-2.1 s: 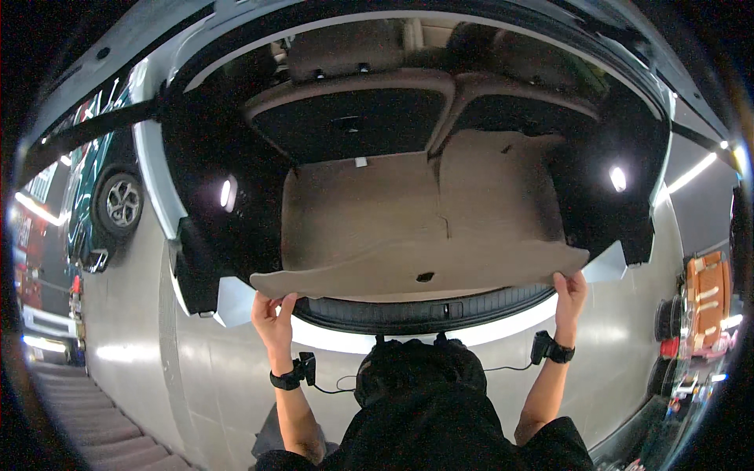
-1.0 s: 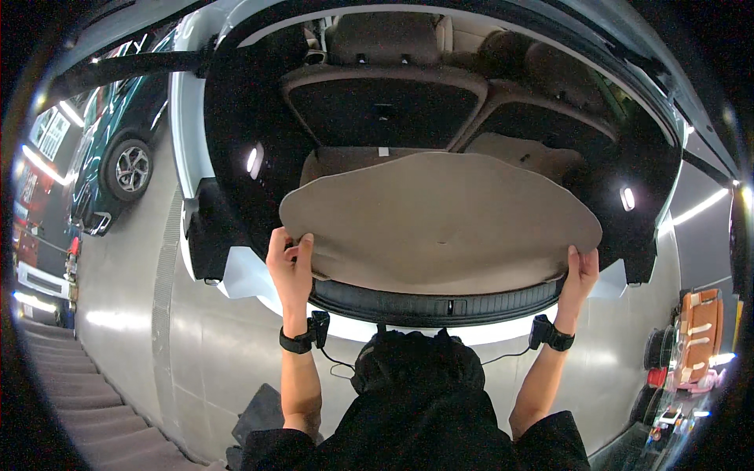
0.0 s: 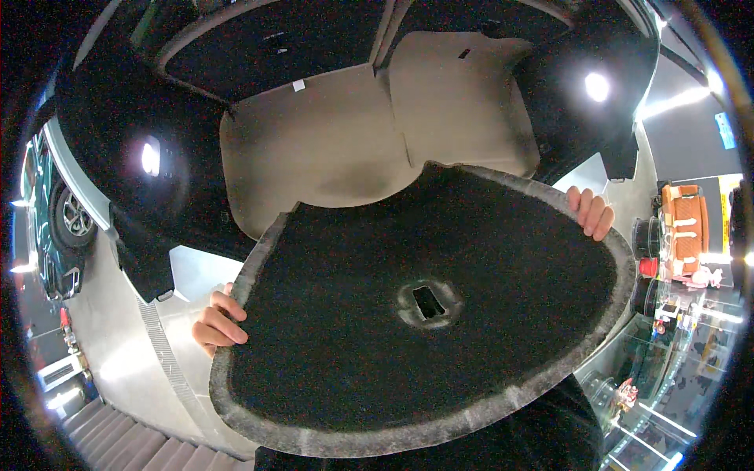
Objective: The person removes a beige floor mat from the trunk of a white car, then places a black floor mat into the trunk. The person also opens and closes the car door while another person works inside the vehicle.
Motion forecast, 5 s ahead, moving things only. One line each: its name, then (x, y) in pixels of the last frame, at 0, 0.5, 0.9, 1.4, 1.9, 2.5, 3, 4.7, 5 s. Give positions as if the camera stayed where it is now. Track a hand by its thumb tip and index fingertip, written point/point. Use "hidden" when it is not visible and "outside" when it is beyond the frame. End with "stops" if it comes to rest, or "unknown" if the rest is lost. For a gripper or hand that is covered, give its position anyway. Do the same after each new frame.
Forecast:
beige trunk mat with black underside: (418, 297) (420, 293) (406, 292) (409, 292) (406, 280) (401, 204) (387, 197) (384, 257) (393, 252)
left hand: (226, 355)/(227, 345) (231, 357)/(236, 351) (291, 333)/(289, 336) (292, 347)/(294, 339) (264, 313)/(265, 310) (149, 240)/(164, 236) (145, 240)/(158, 237) (295, 315)/(297, 314) (243, 314)/(238, 289)
right hand: (603, 238)/(597, 236) (598, 230)/(592, 232) (541, 246)/(542, 255) (538, 244)/(538, 251) (553, 230)/(542, 239) (605, 207)/(589, 213) (604, 199)/(588, 208) (491, 290)/(483, 290) (560, 271)/(557, 253)

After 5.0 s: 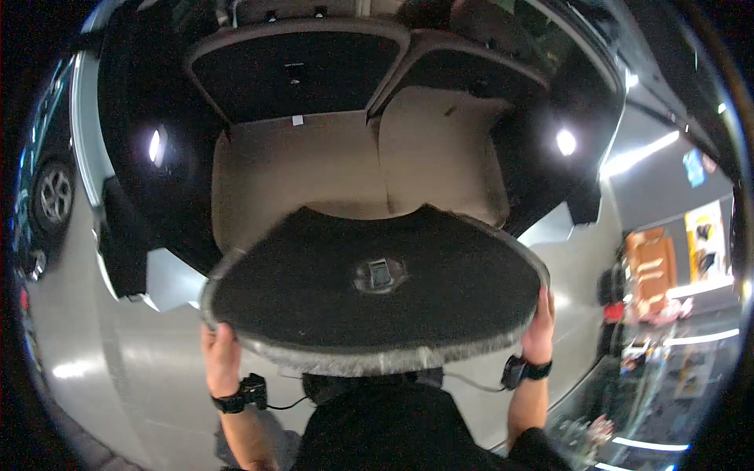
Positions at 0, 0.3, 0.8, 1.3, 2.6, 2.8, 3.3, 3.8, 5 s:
beige trunk mat with black underside: (377, 280) (363, 269) (341, 293) (346, 161) (314, 198) (314, 198) hidden hidden hidden
left hand: (221, 325)/(218, 300) (243, 316)/(238, 286) (231, 331)/(236, 292) (153, 142)/(185, 125) (188, 420)/(190, 419) (130, 393)/(133, 389) (165, 397)/(167, 398) (106, 303)/(108, 302) (112, 154)/(112, 157)
right hand: (532, 298)/(528, 283) (554, 288)/(543, 270) (548, 265)/(523, 249) (587, 148)/(579, 136) (272, 352)/(279, 353) (253, 352)/(261, 351) (206, 335)/(212, 337) (144, 237)/(145, 238) (169, 77)/(170, 79)

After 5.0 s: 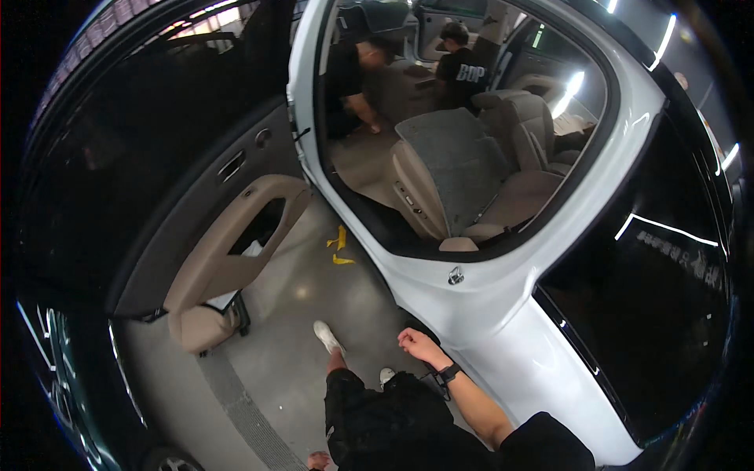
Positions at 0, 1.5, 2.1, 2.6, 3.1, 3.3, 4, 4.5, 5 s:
left hand: (320, 448)/(322, 450) (259, 210)/(246, 195) (260, 208)/(246, 193) (263, 208)/(248, 195) (266, 204)/(251, 192) stops
right hand: (404, 341)/(402, 339) (478, 281)/(473, 285) (514, 265)/(511, 273) (609, 244)/(604, 255) (640, 218)/(653, 230) (643, 207)/(666, 210) (633, 197)/(654, 200) (641, 205)/(655, 209) (635, 199)/(650, 204)

